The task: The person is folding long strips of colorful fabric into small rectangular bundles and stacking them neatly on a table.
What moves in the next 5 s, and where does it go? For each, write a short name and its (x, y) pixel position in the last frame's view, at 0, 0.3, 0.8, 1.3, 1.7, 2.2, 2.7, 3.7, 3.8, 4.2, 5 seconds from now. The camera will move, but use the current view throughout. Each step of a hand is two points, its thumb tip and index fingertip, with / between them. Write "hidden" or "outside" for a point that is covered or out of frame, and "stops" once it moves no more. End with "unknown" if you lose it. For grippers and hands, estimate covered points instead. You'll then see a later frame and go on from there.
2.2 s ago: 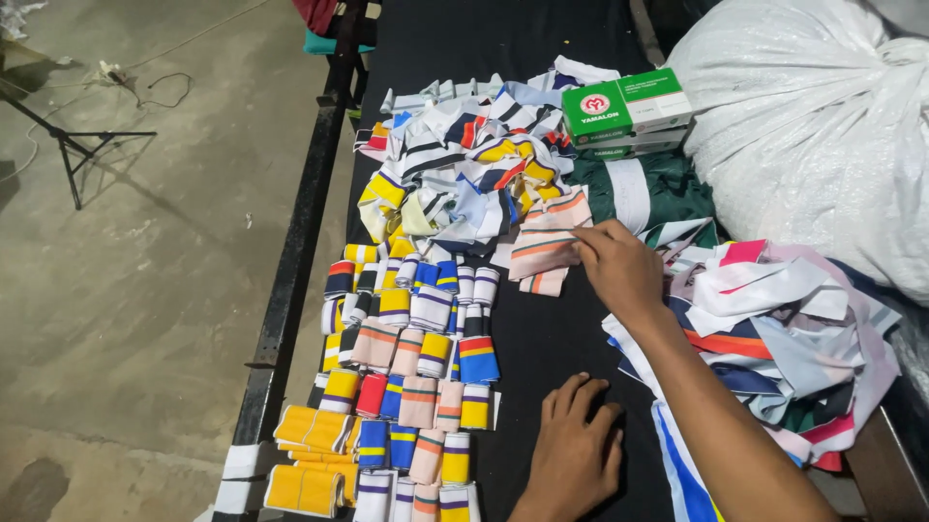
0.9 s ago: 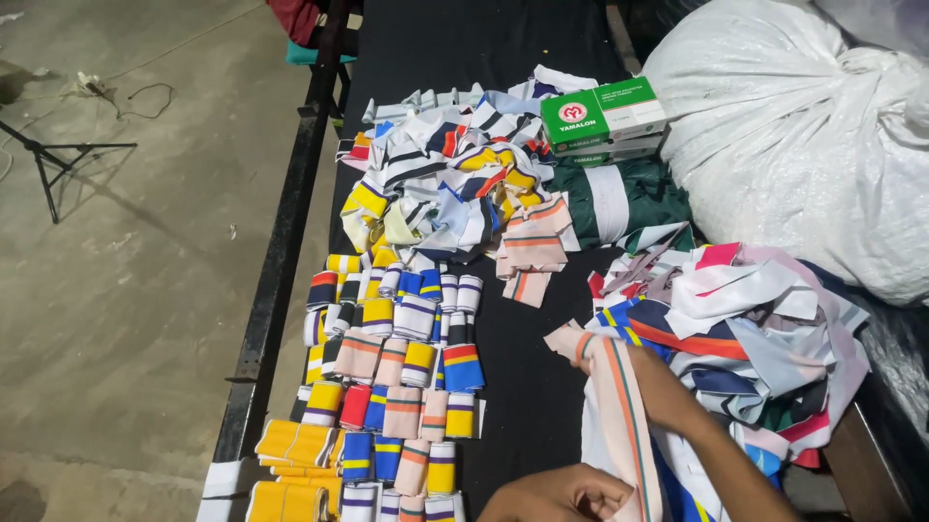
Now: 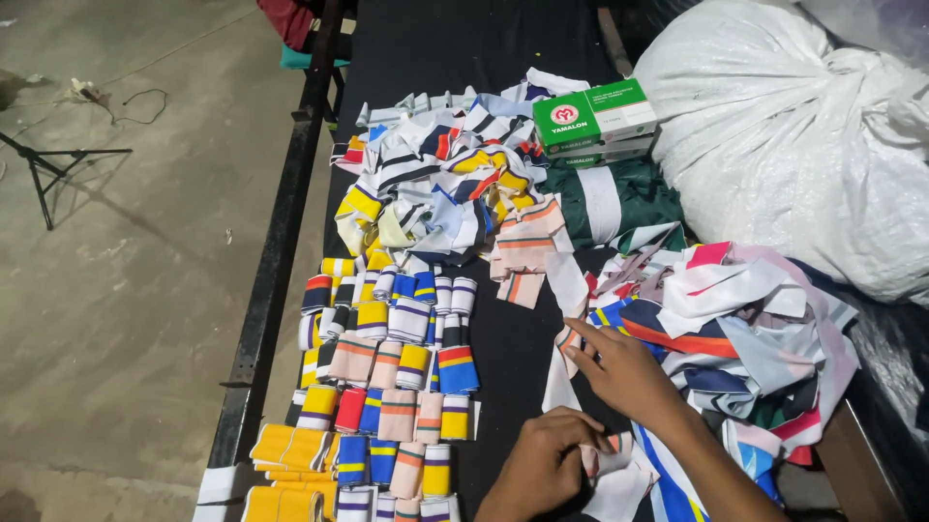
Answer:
pink striped fabric strip: (566, 370) (563, 368) (593, 374) (612, 377) (601, 309) (564, 338) (565, 344) (556, 323) (554, 325) (557, 362) (545, 370)
left hand: (568, 452)/(598, 461) (608, 464)/(610, 461) (602, 426)/(587, 398) (635, 456)/(639, 480) (623, 434)/(629, 446) (598, 419)/(596, 398) (562, 401)/(575, 356) (568, 379)/(569, 363) (585, 406)/(586, 400) (525, 415)/(541, 381) (554, 486)/(552, 443)
right hand: (571, 352)/(565, 319) (546, 323)/(564, 327) (599, 332)/(594, 306) (608, 276)/(589, 270) (594, 109)/(571, 99) (574, 322)/(563, 292) (588, 420)/(590, 408) (577, 469)/(577, 461) (578, 478)/(598, 480) (591, 390)/(578, 365) (578, 456)/(565, 456)

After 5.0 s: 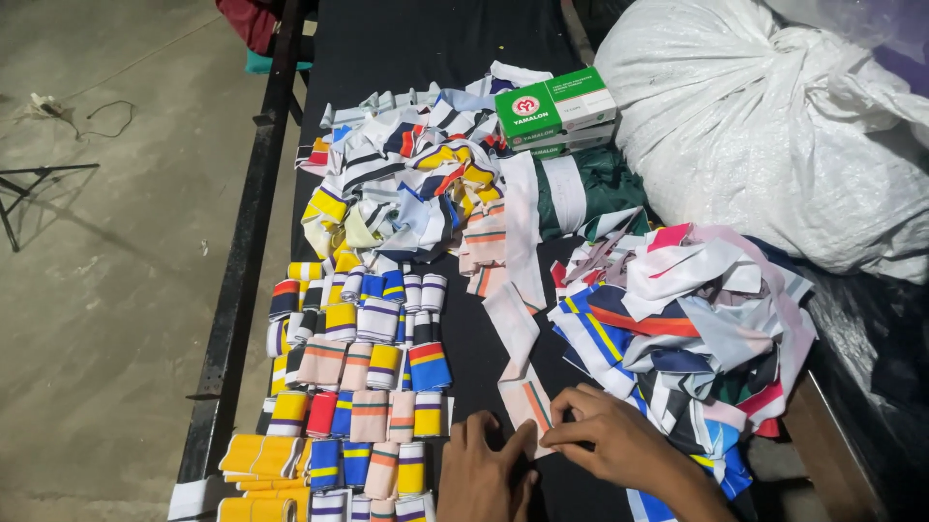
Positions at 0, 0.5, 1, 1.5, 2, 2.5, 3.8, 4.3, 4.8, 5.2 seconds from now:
pink striped fabric strip: (520, 362) (519, 365) (526, 373) (529, 376) (530, 379) (530, 379) (531, 373) (535, 374) stops
left hand: (532, 477)/(530, 435) (535, 465)/(532, 453) (549, 476)/(551, 471) (551, 473)/(555, 471) (540, 449)/(544, 446) (521, 442)/(521, 426) (532, 452)/(534, 444) (516, 444)/(515, 409) (515, 441)/(523, 417) (526, 445)/(533, 425)
right hand: (555, 446)/(541, 447) (553, 448)/(546, 445) (566, 473)/(572, 473) (571, 478)/(572, 476) (566, 451)/(571, 448) (571, 409)/(551, 388) (561, 440)/(565, 442) (571, 404)/(559, 372) (576, 423)/(556, 404) (578, 428)/(557, 412)

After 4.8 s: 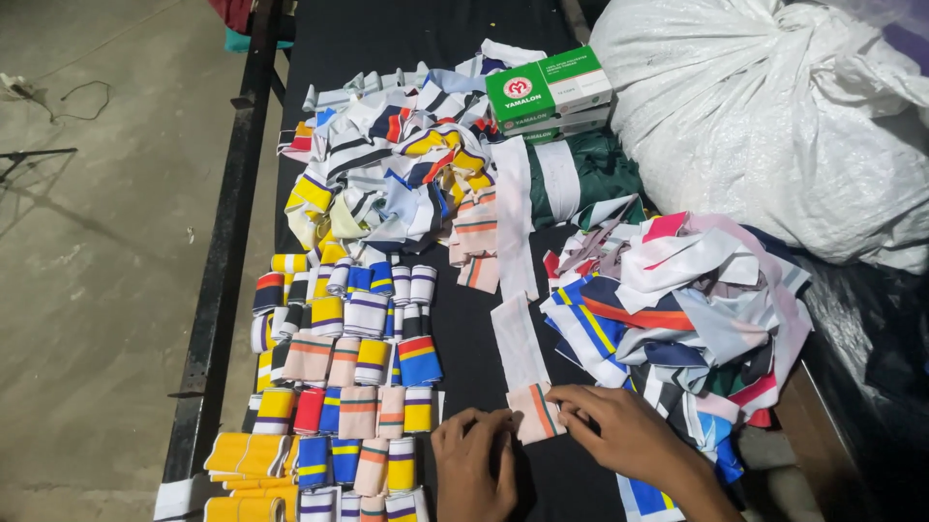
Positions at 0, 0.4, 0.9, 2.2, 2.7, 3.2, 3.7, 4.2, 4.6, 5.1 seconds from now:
left hand: (505, 438)/(513, 414) (516, 443)/(523, 422) (516, 442)/(519, 404) (514, 439)/(501, 398) (512, 440)/(517, 411) (516, 477)/(532, 413) (507, 442)/(500, 397) (503, 440)/(502, 405) stops
right hand: (567, 418)/(547, 399) (568, 424)/(547, 407) (567, 400)/(555, 380) (573, 389)/(563, 355) (568, 415)/(560, 413) (543, 456)/(543, 454) (564, 391)/(554, 369) (561, 403)/(547, 393) (540, 421)/(536, 414) (546, 413)/(548, 419)

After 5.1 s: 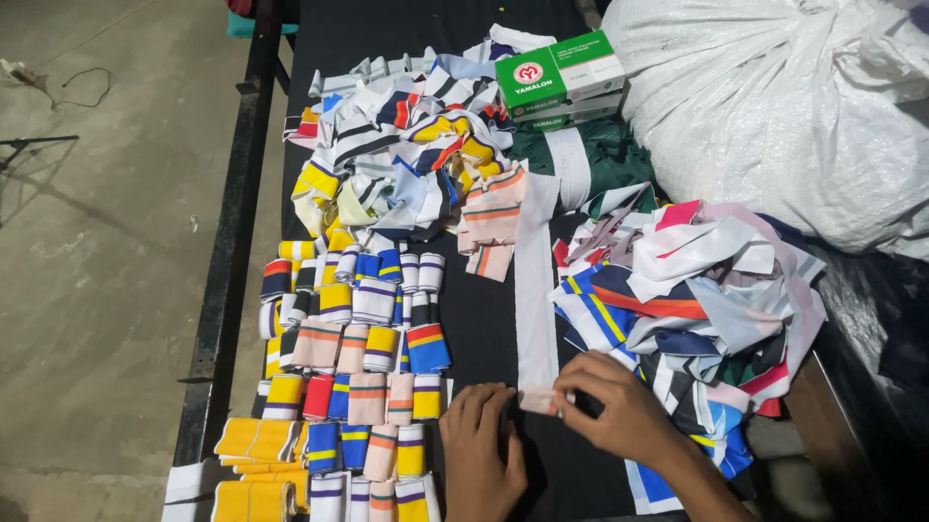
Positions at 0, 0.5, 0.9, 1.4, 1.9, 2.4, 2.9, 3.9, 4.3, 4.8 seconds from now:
left hand: (511, 430)/(513, 392) (514, 430)/(518, 390) (513, 431)/(518, 392) (521, 443)/(527, 397) (516, 424)/(510, 381) (520, 421)/(516, 379) (519, 426)/(523, 390) (520, 435)/(528, 388) (514, 419)/(504, 372) (513, 422)/(518, 383)
right hand: (554, 397)/(555, 403) (563, 379)/(551, 351) (547, 413)/(543, 388) (551, 427)/(552, 429) (566, 376)/(561, 350) (576, 376)/(564, 350) (571, 383)/(561, 370) (553, 424)/(551, 424) (573, 362)/(577, 317) (556, 414)/(546, 379)

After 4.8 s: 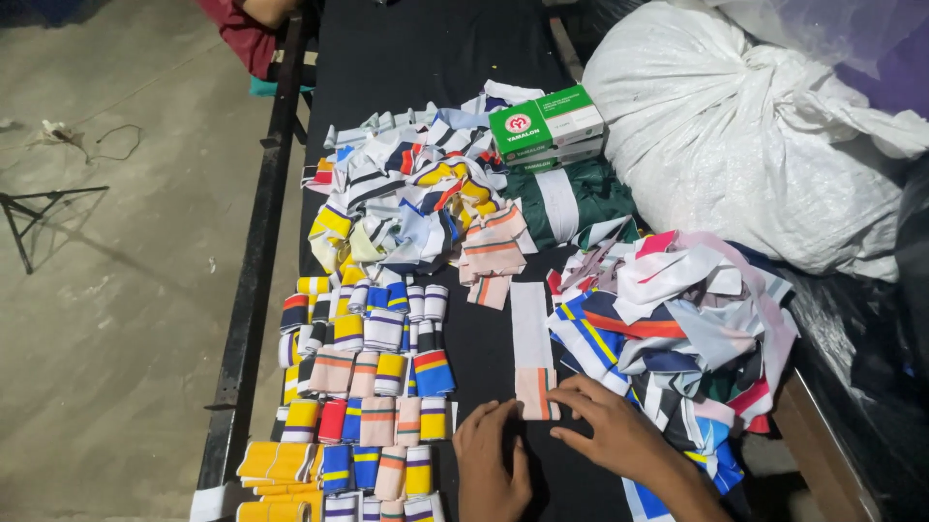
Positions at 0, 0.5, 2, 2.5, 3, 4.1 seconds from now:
pink striped fabric strip: (536, 377) (539, 402) (536, 399) (537, 387) (535, 387) (533, 394)
right hand: (555, 433)/(545, 401) (561, 420)/(555, 419) (561, 412)/(552, 400) (569, 416)/(549, 373) (552, 414)/(545, 405) (555, 409)/(543, 402)

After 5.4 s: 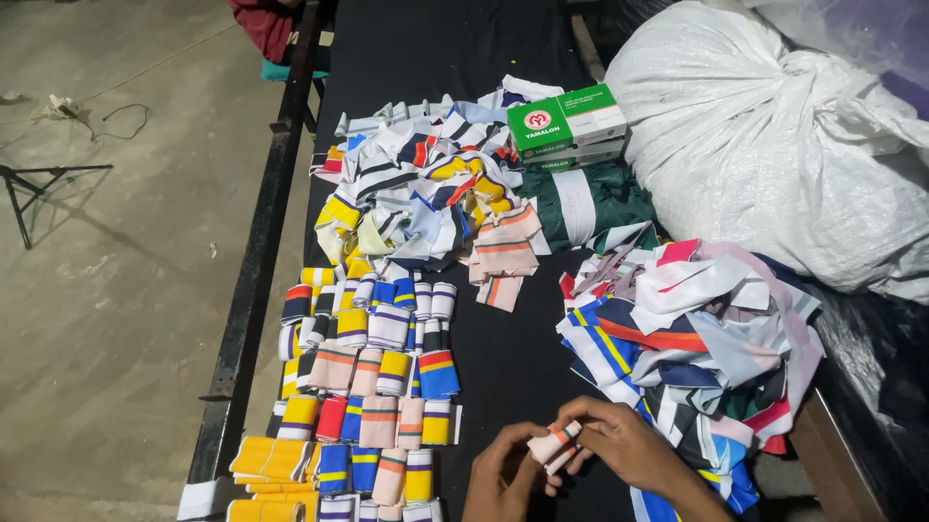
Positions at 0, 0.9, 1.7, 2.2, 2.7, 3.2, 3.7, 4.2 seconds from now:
pink striped fabric strip: (555, 445) (554, 277) (565, 266) stops
heap of white, blue, red and lilac fabric strips: (694, 348) (694, 348) (694, 348) (708, 348) (712, 355) (712, 350) (740, 352) (733, 344)
left hand: (543, 448)/(551, 435) (550, 452)/(554, 412) (555, 450)/(568, 434) (556, 449)/(569, 437) (556, 453)/(569, 441) (560, 451)/(572, 442) (558, 453)/(571, 445) (561, 457)/(574, 452)
right hand: (564, 427)/(554, 433) (562, 268)/(550, 253) (574, 250)/(558, 241) (598, 332)/(589, 325) (552, 418)/(550, 370) (580, 405)/(583, 369) (618, 337)/(639, 292) (650, 392)/(651, 351)

